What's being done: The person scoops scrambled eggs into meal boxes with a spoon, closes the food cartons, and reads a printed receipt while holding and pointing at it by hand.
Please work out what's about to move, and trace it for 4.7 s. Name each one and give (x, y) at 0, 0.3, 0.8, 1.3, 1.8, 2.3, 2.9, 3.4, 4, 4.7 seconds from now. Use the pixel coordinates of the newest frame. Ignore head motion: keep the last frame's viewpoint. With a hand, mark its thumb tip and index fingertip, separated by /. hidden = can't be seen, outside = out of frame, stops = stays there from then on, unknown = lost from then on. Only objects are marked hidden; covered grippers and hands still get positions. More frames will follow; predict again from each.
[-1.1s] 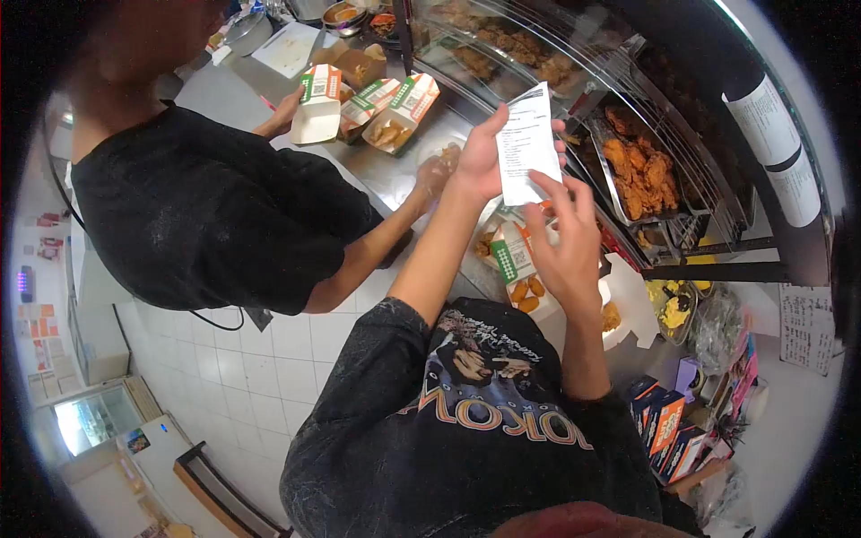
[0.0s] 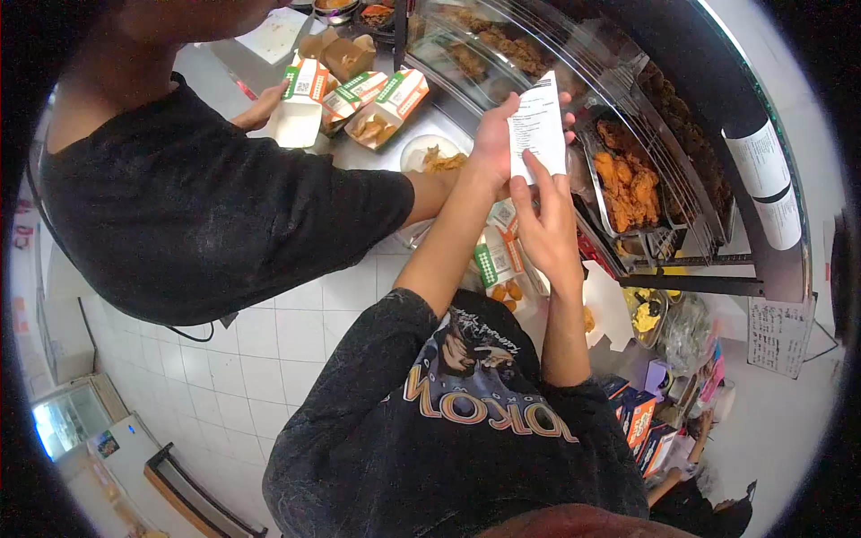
white printed receipt: (537, 132) (539, 133) (547, 139) (545, 140) (546, 144) (563, 154) (574, 166) (569, 173) stops
left hand: (514, 90)/(556, 91) (514, 89)/(556, 87) (524, 111)/(568, 97) (522, 110)/(571, 98) (490, 88)/(572, 98) (504, 89)/(593, 116) (511, 97)/(606, 130) (501, 101)/(603, 130) (493, 101)/(601, 131) (503, 100)/(604, 130)
right hand: (513, 180)/(530, 157) (527, 186)/(531, 163) (536, 204)/(540, 175) (533, 212)/(540, 180) (531, 230)/(541, 189) (535, 259)/(554, 203) (544, 283)/(557, 221) (551, 300)/(555, 235) (551, 300)/(540, 254) (555, 298)/(539, 261)

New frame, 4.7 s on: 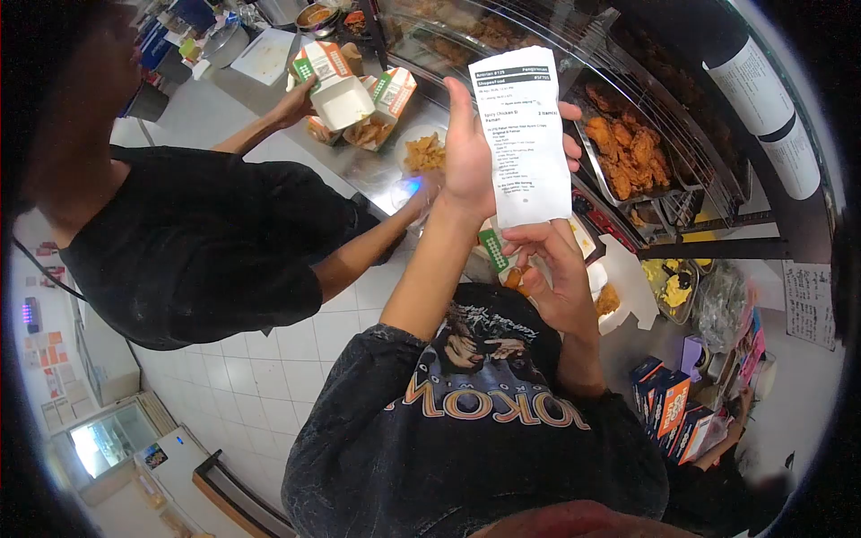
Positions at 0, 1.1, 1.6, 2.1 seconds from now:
white printed receipt: (522, 137) (520, 142) (546, 244) (564, 259)
left hand: (440, 79)/(557, 85) (430, 92)/(542, 92) (495, 184)/(576, 212) (531, 202)/(595, 249)
right hand: (522, 271)/(510, 235) (516, 290)/(507, 260) (748, 209)/(760, 197) unknown

